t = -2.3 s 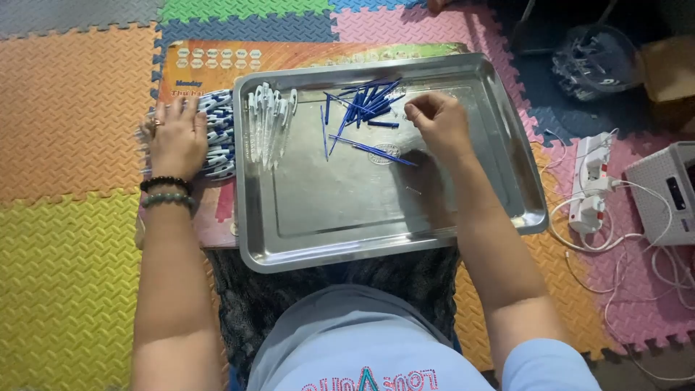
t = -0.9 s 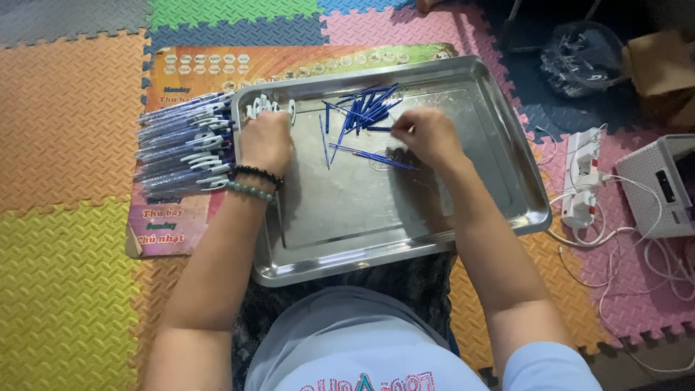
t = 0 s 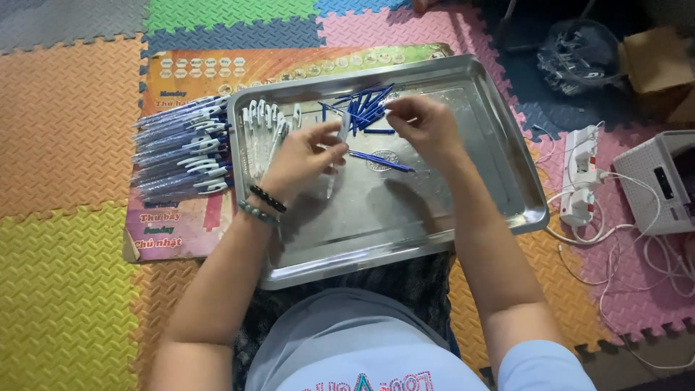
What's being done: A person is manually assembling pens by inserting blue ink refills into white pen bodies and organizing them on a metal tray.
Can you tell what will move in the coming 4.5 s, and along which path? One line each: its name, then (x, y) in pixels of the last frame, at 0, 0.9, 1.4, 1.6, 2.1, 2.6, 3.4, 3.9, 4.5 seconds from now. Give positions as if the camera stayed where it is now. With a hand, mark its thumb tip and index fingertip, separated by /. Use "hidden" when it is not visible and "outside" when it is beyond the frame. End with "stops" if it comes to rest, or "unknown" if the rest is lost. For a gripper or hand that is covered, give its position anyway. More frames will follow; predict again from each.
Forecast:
clear pen body with white clip: (338, 154) (337, 170) (336, 166) (334, 164) (339, 175) stops
blue ink refill: (371, 157) (371, 157) (371, 157) (360, 153) (376, 108) (382, 105) (352, 130) hidden hidden
short blue pen plunger: (379, 131) (379, 131) (379, 131) (379, 131) (379, 131) (379, 131) (376, 131) (374, 130) (360, 144)
left hand: (347, 149)/(338, 128) (342, 170)/(350, 144) (337, 163)/(345, 141) (333, 159)/(339, 135) (338, 169)/(346, 148) (340, 177)/(353, 157) (340, 169)/(348, 148) stops
right hand: (389, 121)/(390, 109) (363, 136)/(351, 122) (368, 133)/(367, 124) (356, 151)/(353, 138) (375, 118)/(385, 86) (383, 112)/(412, 68) (363, 124)/(360, 120) (377, 132)/(374, 129) (368, 160)/(358, 127)

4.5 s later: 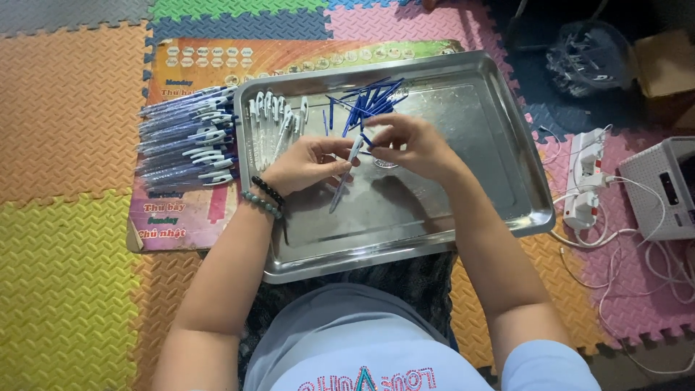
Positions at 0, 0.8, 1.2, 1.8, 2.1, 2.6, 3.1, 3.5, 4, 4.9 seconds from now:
clear pen body with white clip: (346, 173) (348, 175) (346, 175) (346, 172) (346, 172) (344, 168) (343, 168) (343, 170) (336, 165) (181, 121)
short blue pen plunger: (367, 140) (374, 128) (373, 130) (374, 128) (375, 128) (370, 131) (370, 132) (370, 134) (367, 134) hidden
left hand: (346, 168)/(355, 144) (348, 171)/(359, 148) (347, 167)/(358, 146) (346, 169)/(358, 145) (345, 168)/(356, 145) (345, 162)/(356, 142) (345, 164)/(355, 143) (345, 166)/(357, 145) (345, 162)/(353, 140) (178, 133)/(185, 109)
right hand: (375, 156)/(366, 123) (376, 122)/(377, 107) (379, 122)/(378, 110) (381, 121)/(376, 109) (381, 121)/(376, 112) (374, 129)/(370, 123) (372, 130)/(371, 136) (373, 132)/(374, 141) (381, 123)/(382, 129) (402, 125)/(407, 124)

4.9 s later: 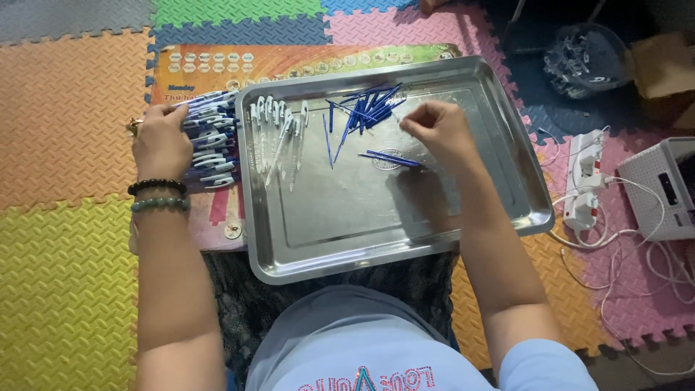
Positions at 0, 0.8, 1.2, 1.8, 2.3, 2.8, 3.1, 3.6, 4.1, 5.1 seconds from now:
clear pen body with white clip: hidden (285, 130) (352, 162) (354, 166) (352, 166) (343, 152) (345, 154) (346, 162) (346, 165) (351, 174)
blue ink refill: (394, 157) (394, 157) (394, 157) (394, 157) (394, 157) (381, 157) (392, 132) (397, 123) (410, 105) (385, 117)
left hand: (179, 134)/(186, 109) (279, 128)/(280, 115) (356, 158)/(355, 133) (358, 167)/(362, 140) (355, 165)/(360, 138) (345, 145)/(341, 119) (347, 151)/(348, 125) (347, 159)/(352, 136) (348, 160)/(354, 136) (352, 169)/(363, 145)
right hand: (402, 124)/(406, 124) (410, 156)/(410, 147) (382, 120)/(386, 105) (373, 127)/(379, 117) (371, 131)/(372, 128) (387, 160)/(386, 155) (390, 136)/(391, 130) (394, 125)/(401, 120) (417, 99)/(408, 98) (383, 119)/(394, 89)

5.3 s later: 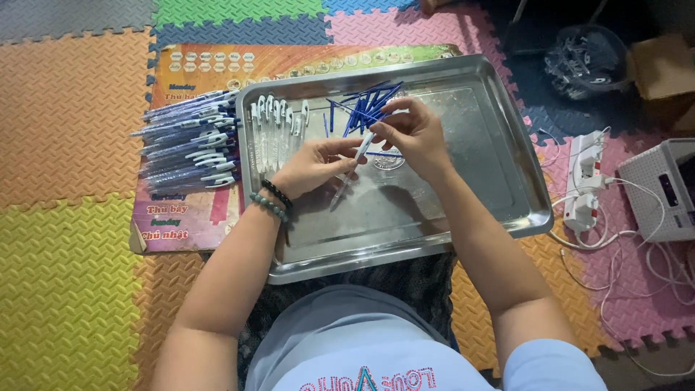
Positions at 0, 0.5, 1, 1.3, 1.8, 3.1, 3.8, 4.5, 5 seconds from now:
clear pen body with white clip: (352, 169) (349, 162) (344, 156) (342, 159) (345, 158) (352, 171) (354, 168) (351, 167) (351, 163)
short blue pen plunger: hidden hidden hidden (376, 122) (387, 132) (376, 125) stops
left hand: (353, 164)/(362, 139) (350, 155)/(356, 131) (346, 148)/(351, 125) (343, 145)/(347, 123) (347, 151)/(351, 127) (353, 169)/(363, 145) (352, 164)/(364, 144) stops
right hand: (375, 125)/(383, 108) (386, 118)/(379, 109) (409, 123)/(409, 118) (386, 125)/(374, 107) (390, 139)/(389, 130) (381, 114)/(378, 106) (387, 112)/(378, 104) (385, 114)/(378, 107) (388, 115)/(380, 110)

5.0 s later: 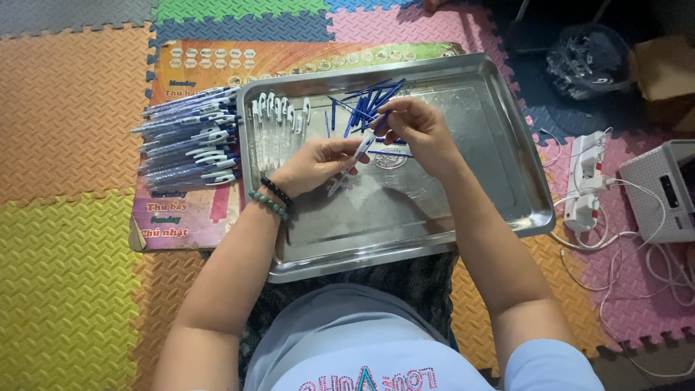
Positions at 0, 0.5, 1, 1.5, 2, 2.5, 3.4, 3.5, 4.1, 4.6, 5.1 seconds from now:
clear pen body with white clip: (352, 163) (353, 166) (352, 165) (352, 165) (352, 165) (350, 162) (348, 164) (349, 164) (349, 167) (349, 166) (287, 125)
left hand: (350, 162)/(364, 140) (352, 165)/(366, 140) (355, 166)/(366, 141) (355, 174)/(365, 142) (356, 173)/(366, 143) (355, 168)/(362, 142) (352, 170)/(358, 146) (355, 170)/(360, 146) (355, 173)/(359, 149) (353, 174)/(360, 151) (297, 130)/(306, 101)
right hand: (390, 114)/(381, 110) (386, 119)/(388, 114) (386, 114)/(390, 110) (386, 114)/(398, 115) (390, 112)/(394, 113) (387, 117)/(380, 115) (378, 127)/(383, 139) (378, 124)/(381, 139) (375, 122)/(386, 149) (373, 121)/(388, 152) (392, 138)/(390, 130)

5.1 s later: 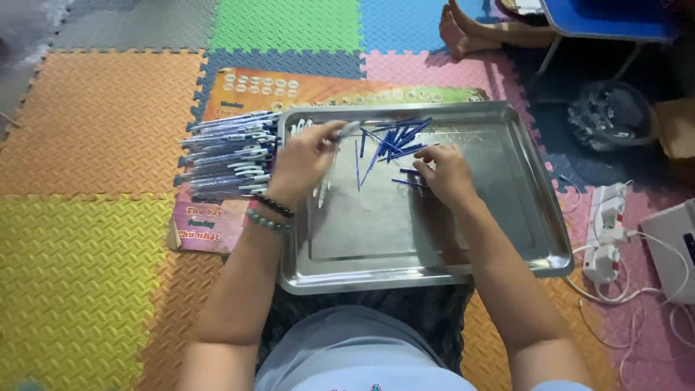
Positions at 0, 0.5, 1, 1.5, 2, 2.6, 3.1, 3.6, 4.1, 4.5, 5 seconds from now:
clear pen body with white clip: (324, 143) (234, 120) (240, 118) hidden hidden hidden hidden hidden hidden hidden hidden
clear pen body with white clip: hidden hidden (327, 161) (330, 164) (366, 178) (384, 188) (387, 194) (386, 195) (383, 189) (385, 195) (387, 201)
blue ink refill: (410, 184) (410, 184) (410, 184) (410, 184) (410, 184) (446, 179) (444, 170) (444, 174) (423, 172) (447, 146) (458, 141)
left hand: (330, 149)/(343, 123) (216, 133)/(239, 117) (290, 144)/(300, 132) (331, 171)/(324, 163) (371, 166)/(371, 156) (387, 184)/(388, 170) (385, 199)/(392, 176) (386, 198)/(395, 174) (382, 188)/(389, 162) (383, 196)/(393, 166) (384, 202)/(397, 173)
right hand: (417, 166)/(417, 158) (430, 172)/(428, 168) (442, 161)/(441, 158) (449, 179)/(448, 171) (448, 176)/(445, 169) (434, 184)/(434, 178) (410, 153)/(413, 142) (402, 162)/(404, 154) (418, 175)/(419, 173) (424, 144)/(440, 120) (433, 138)/(459, 110)

